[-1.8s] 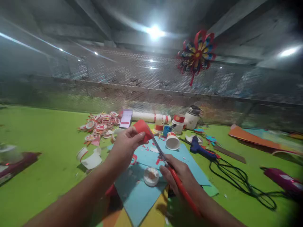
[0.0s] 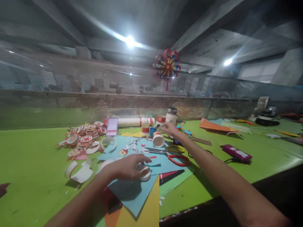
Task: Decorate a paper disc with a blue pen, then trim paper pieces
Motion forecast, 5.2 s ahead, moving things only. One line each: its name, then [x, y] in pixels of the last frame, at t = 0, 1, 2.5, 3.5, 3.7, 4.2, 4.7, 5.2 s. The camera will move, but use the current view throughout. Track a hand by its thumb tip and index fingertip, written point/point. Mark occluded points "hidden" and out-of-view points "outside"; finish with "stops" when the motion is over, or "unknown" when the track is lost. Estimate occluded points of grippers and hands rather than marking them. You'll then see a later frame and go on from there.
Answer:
blue and black pen: hidden [155, 126] [157, 124] [158, 143] [156, 146] [155, 149] [151, 154] [149, 157]
left hand: [146, 173]/[151, 162] [143, 166]/[148, 157] [144, 166]/[149, 155] [143, 180]/[144, 153] [146, 183]/[146, 154] [146, 178]/[145, 151] [146, 183]/[145, 153] [146, 184]/[145, 153]
right hand: [159, 131]/[160, 128] [154, 121]/[154, 120] [156, 116]/[158, 115] [159, 129]/[164, 135] [157, 134]/[160, 139] [156, 137]/[157, 140] [152, 144]/[153, 146] [149, 149]/[151, 151]

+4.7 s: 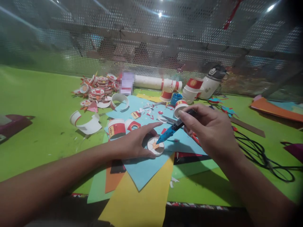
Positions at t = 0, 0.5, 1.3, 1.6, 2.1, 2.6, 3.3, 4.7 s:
blue and black pen: [173, 129] [168, 131] [173, 131] [172, 131] [168, 131] stops
right hand: [178, 114]/[179, 118] [172, 121]/[175, 125] [176, 120]/[180, 125] [176, 120]/[177, 123] [172, 123]/[173, 125] [170, 125]/[171, 126] stops

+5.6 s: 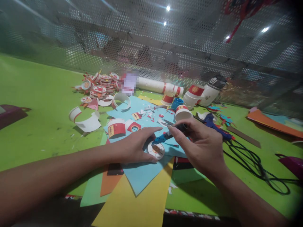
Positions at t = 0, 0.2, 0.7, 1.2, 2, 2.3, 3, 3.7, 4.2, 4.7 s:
blue and black pen: [168, 136] [167, 136] [167, 134] [167, 136] [173, 134] [170, 135] [168, 135] [167, 136] [174, 133] [173, 134]
left hand: [158, 161]/[166, 131] [159, 161]/[167, 132] [157, 161]/[165, 130] [158, 161]/[166, 130] [158, 162]/[162, 131] [159, 161]/[162, 132] [160, 161]/[165, 132] [160, 161]/[165, 133] [159, 162]/[161, 131] [157, 161]/[160, 128]
right hand: [170, 129]/[173, 131] [169, 129]/[172, 132] [171, 127]/[174, 131] [168, 129]/[171, 132] [177, 124]/[182, 131] [171, 126]/[175, 132] [170, 128]/[174, 132] [168, 130]/[173, 135] [178, 124]/[182, 131] [174, 125]/[178, 131]

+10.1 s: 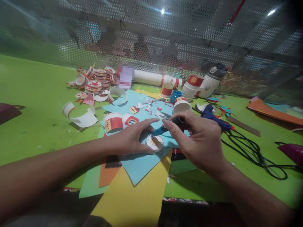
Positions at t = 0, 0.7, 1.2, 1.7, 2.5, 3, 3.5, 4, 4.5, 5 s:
right hand: [167, 122]/[170, 125] [171, 116]/[175, 122] [169, 119]/[171, 123] [173, 116]/[173, 122] [169, 119]/[170, 124] [168, 120]/[169, 124] [164, 123]/[167, 127] [172, 116]/[174, 121] [167, 119]/[170, 123] [162, 124]/[169, 128]

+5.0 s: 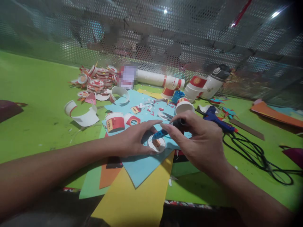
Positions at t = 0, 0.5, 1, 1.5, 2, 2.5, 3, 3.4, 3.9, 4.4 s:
blue and black pen: [166, 131] [172, 128] [170, 128] [169, 129] [168, 129] [167, 132] [169, 130] [169, 131] [166, 132] [174, 129]
right hand: [165, 125]/[172, 130] [173, 119]/[180, 126] [169, 120]/[174, 124] [168, 121]/[174, 125] [168, 121]/[173, 125] [166, 127]/[174, 133] [169, 122]/[175, 128] [168, 123]/[175, 128] [165, 125]/[173, 131] [174, 118]/[183, 127]

